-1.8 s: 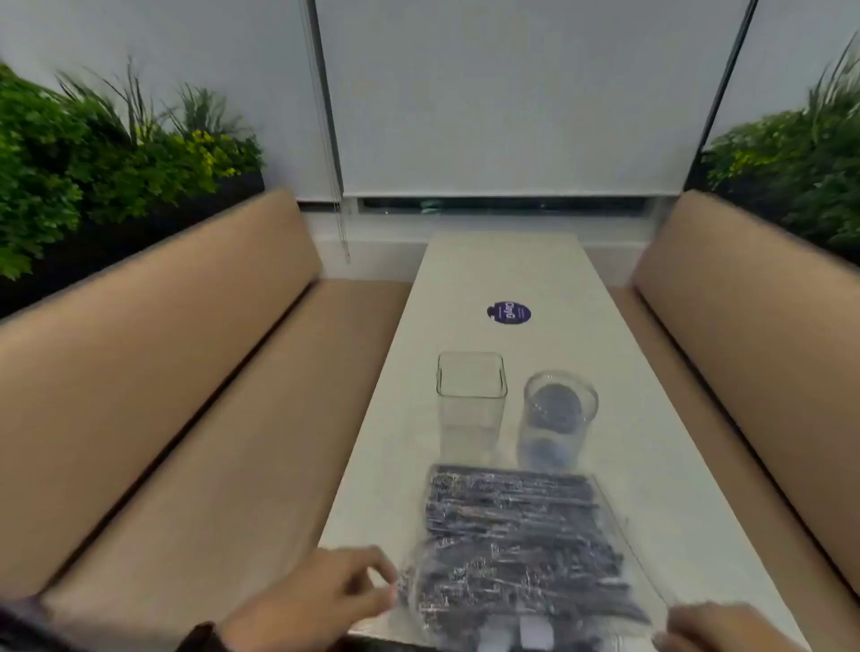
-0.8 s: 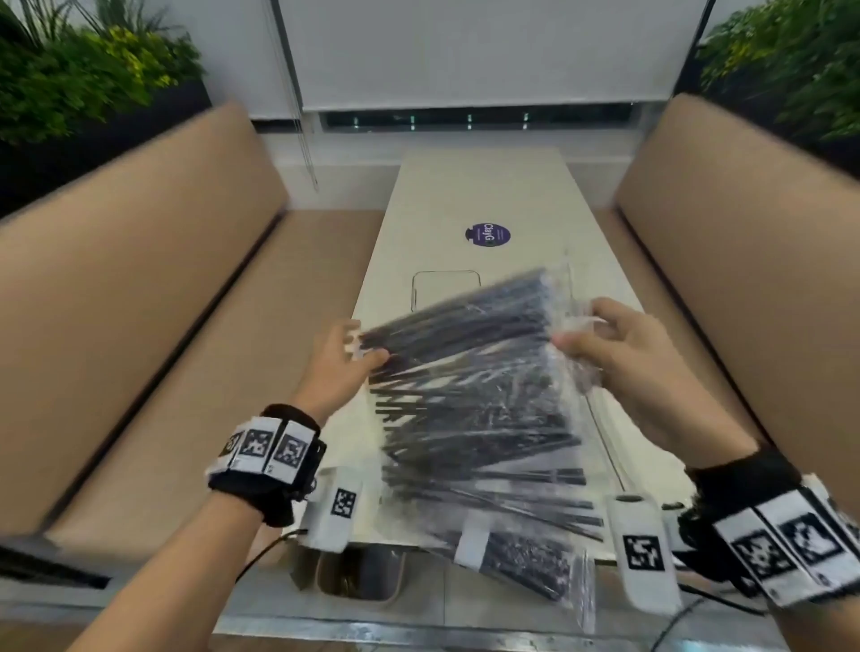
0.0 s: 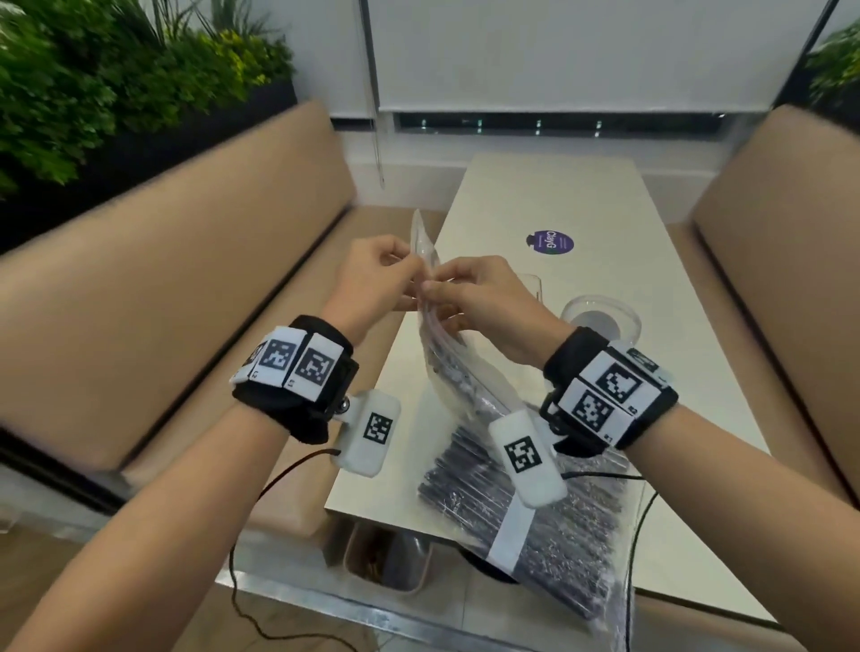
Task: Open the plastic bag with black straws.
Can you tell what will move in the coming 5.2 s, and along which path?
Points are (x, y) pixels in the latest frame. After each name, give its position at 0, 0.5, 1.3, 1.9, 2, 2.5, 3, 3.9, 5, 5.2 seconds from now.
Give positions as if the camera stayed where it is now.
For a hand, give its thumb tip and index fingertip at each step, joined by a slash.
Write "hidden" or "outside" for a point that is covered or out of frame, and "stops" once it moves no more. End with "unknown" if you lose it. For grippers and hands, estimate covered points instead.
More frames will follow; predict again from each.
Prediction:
clear zip bag of thin black straws: (457, 352) (439, 384) (445, 387) (442, 380) (442, 381) (448, 378) (453, 371) (447, 370) (419, 355) (423, 366)
left hand: (420, 272)/(424, 274) (390, 286)/(403, 278) (404, 271)/(414, 281) (408, 280)/(406, 272) (405, 280)/(397, 266) (402, 273)/(407, 256) (418, 279)/(413, 275) (397, 278)/(420, 275) (384, 356)/(398, 282) (398, 386)/(413, 343)
right hand: (422, 290)/(423, 289) (403, 311)/(408, 315) (420, 275)/(416, 280) (411, 278)/(416, 257) (411, 286)/(414, 277) (410, 276)/(419, 277) (410, 260)/(417, 279) (426, 274)/(439, 250) (489, 327)/(469, 318) (467, 353)/(432, 341)

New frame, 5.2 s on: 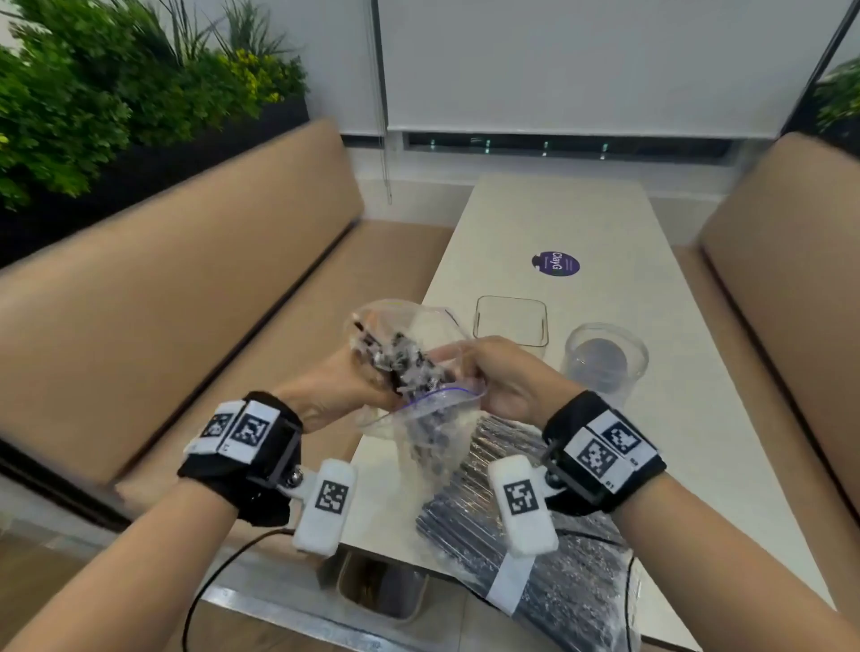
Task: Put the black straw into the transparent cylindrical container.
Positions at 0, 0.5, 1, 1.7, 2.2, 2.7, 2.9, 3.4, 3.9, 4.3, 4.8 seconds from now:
clear zip bag of thin black straws: (423, 397) (360, 361) (390, 387) (474, 403) (565, 433) (515, 435) (509, 433) (517, 418) (521, 426) (522, 428) (552, 430)
bunch of thin black straws: hidden hidden hidden (525, 286) (698, 240) (670, 284) (625, 345) (663, 332) (663, 332) (663, 332) hidden
bunch of thin black straws: hidden hidden hidden hidden hidden hidden hidden hidden hidden (569, 343) (601, 299)
left hand: (398, 415)/(414, 371) (372, 334)/(363, 304) (390, 391)/(398, 359) (479, 370)/(467, 319) (569, 391)/(552, 339) (521, 409)/(498, 363) (518, 406)/(495, 361) (529, 393)/(505, 347) (527, 404)/(518, 360) (535, 399)/(506, 344) (550, 384)/(522, 344)
right hand: (469, 382)/(434, 370) (382, 315)/(390, 281) (433, 373)/(409, 308) (511, 283)/(515, 259) (663, 179)/(660, 179) (660, 236)/(659, 239) (616, 295)/(619, 301) (631, 256)/(641, 242) (522, 364)/(530, 354) (569, 307)/(561, 306) (584, 257)/(578, 263)

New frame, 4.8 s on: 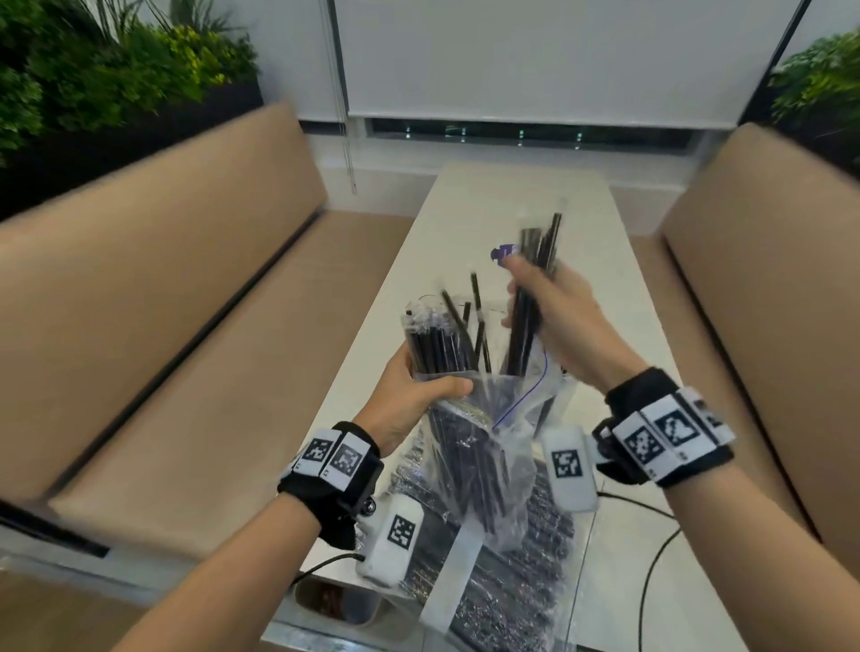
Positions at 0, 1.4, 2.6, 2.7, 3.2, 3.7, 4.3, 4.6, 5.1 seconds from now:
clear zip bag of thin black straws: (481, 441) (447, 434) (459, 449) (466, 444) (473, 460) (484, 452) (484, 439) (477, 438) (471, 445)
bunch of thin black straws: (528, 302) (554, 351) hidden hidden hidden hidden hidden hidden hidden
bunch of thin black straws: hidden hidden (502, 348) (522, 326) (511, 335) (639, 186) (637, 174) (638, 183) (575, 321)
left hand: (477, 393)/(454, 349) (441, 404)/(424, 363) (462, 411)/(442, 345) (467, 409)/(443, 348) (469, 390)/(448, 341) (484, 407)/(457, 356) (464, 398)/(449, 354) (450, 398)/(431, 356) (450, 405)/(427, 362)
right hand: (507, 258)/(503, 264) (567, 272)/(598, 245) (501, 290)/(499, 292) (528, 263)/(530, 264) (480, 340)/(486, 357) (636, 100)/(637, 109) (647, 64)/(655, 69) (634, 100)/(646, 103) (582, 244)/(609, 224)

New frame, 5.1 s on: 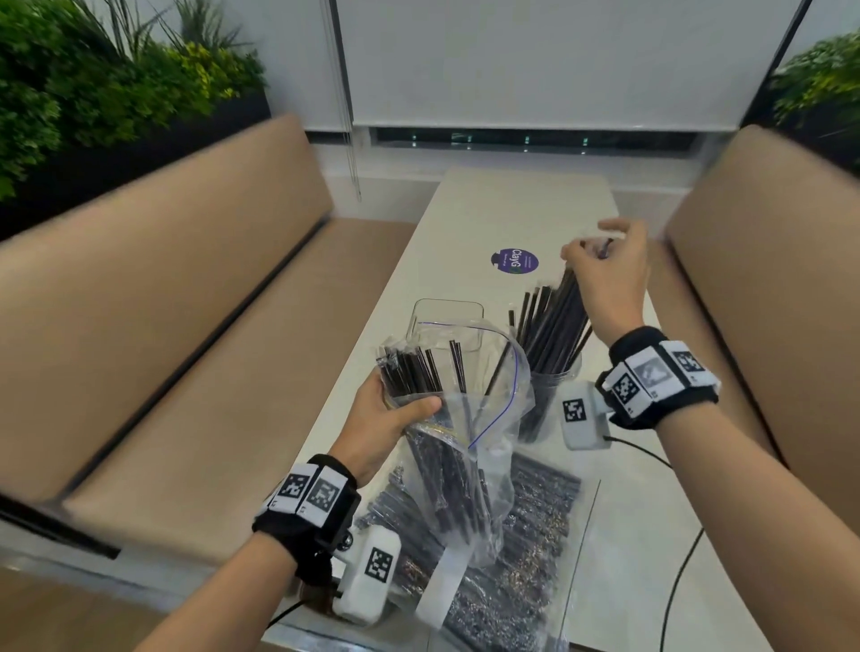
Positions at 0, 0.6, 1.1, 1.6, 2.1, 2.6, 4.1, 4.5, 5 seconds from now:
clear zip bag of thin black straws: (464, 444) (450, 439) (446, 428) (452, 436) (451, 447) (479, 505) (459, 510) stops
bunch of thin black straws: hidden hidden hidden (449, 403) (476, 414) (572, 285) (537, 343) hidden hidden
left hand: (442, 404)/(421, 363) (449, 401)/(428, 359) (434, 396)/(412, 360) (440, 421)/(447, 350) (445, 397)/(435, 381) (426, 433)/(446, 413) (409, 443)/(416, 430) (413, 443)/(422, 429) (407, 446)/(418, 430)
right hand: (571, 247)/(597, 227) (449, 370)/(469, 345) (453, 380)/(491, 399) (410, 381)/(433, 357) (460, 357)/(470, 365) (574, 204)/(567, 209) (514, 244)/(515, 211) (533, 291)/(552, 241) (506, 286)/(513, 274)

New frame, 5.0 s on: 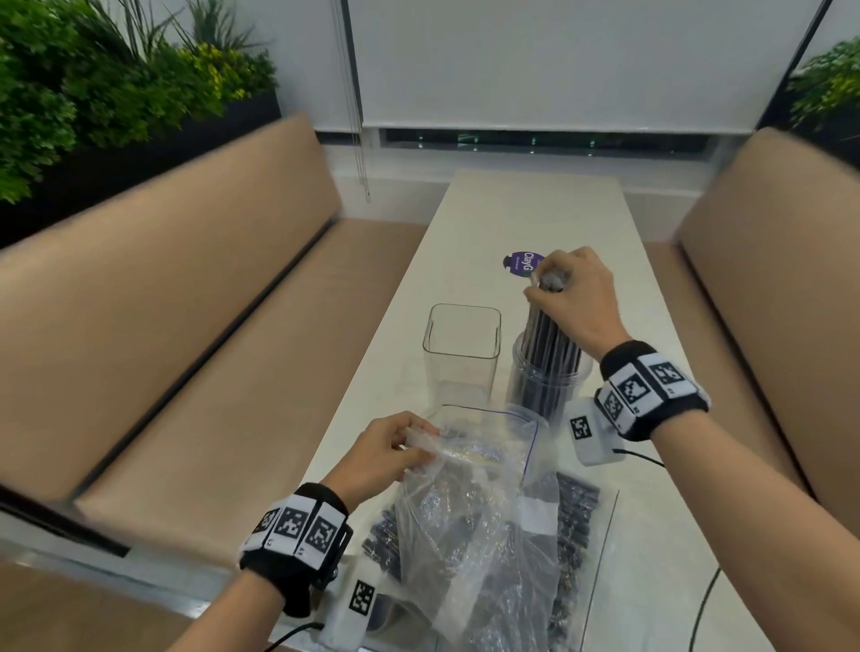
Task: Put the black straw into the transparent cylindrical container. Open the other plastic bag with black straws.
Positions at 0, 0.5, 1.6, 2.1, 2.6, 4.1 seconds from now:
clear zip bag of thin black straws: (477, 524) (482, 521) (639, 432) stops
zip bag of black straws with white band: (490, 558) (490, 558) (496, 546) (428, 530) (372, 452) (363, 486)
left hand: (425, 454)/(436, 438) (428, 451)/(443, 434) (454, 479)/(409, 452) (370, 458)/(336, 456) (270, 422)/(274, 434) (372, 400)/(377, 390)
right hand: (526, 293)/(534, 281) (517, 219)/(551, 238) (685, 419)/(697, 374) (618, 471)/(608, 436) (465, 418)/(476, 430) (372, 383)/(378, 406)

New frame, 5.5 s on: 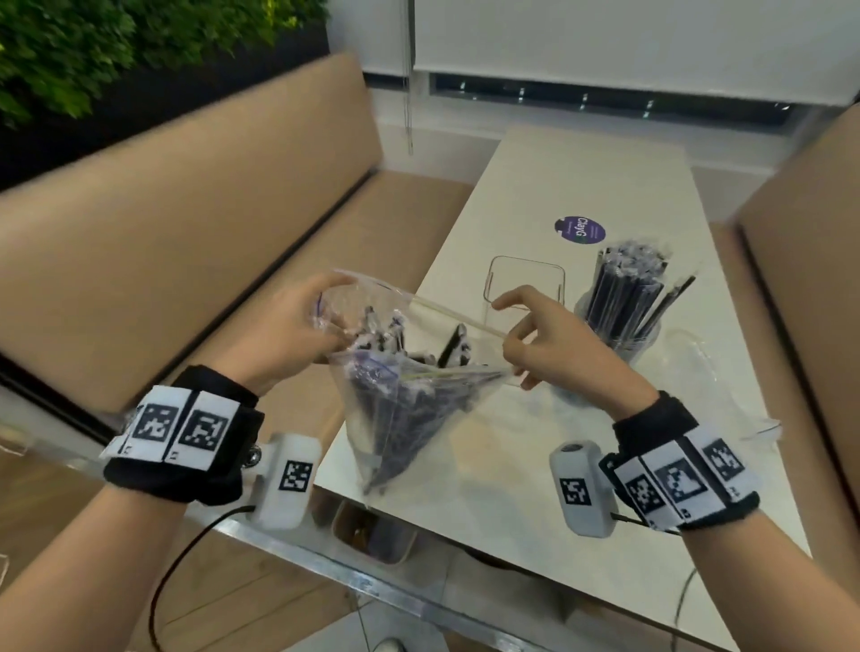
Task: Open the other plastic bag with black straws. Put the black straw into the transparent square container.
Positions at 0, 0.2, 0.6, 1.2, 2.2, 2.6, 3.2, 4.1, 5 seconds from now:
zip bag of black straws with white band: (410, 383) (402, 390) (396, 382) (396, 358) (430, 398) (422, 391) (421, 383) (432, 378) (422, 387)
bunch of thick wrapped black straws: hidden hidden hidden hidden hidden hidden (465, 349) (497, 276) (535, 216)
left hand: (342, 338)/(363, 284) (383, 381)/(378, 305) (387, 363)/(372, 291) (358, 410)/(346, 314) (418, 457)/(417, 340) (414, 408)/(411, 367) (422, 412)/(405, 349) (421, 389)/(421, 351) (411, 390)/(396, 349)
right hand: (509, 348)/(491, 309) (499, 355)/(459, 306) (444, 399)/(457, 327) (471, 380)/(446, 335) (457, 341)/(464, 314) (506, 406)/(472, 338) (442, 347)/(450, 326) (488, 253)/(475, 249) (532, 178)/(546, 167)

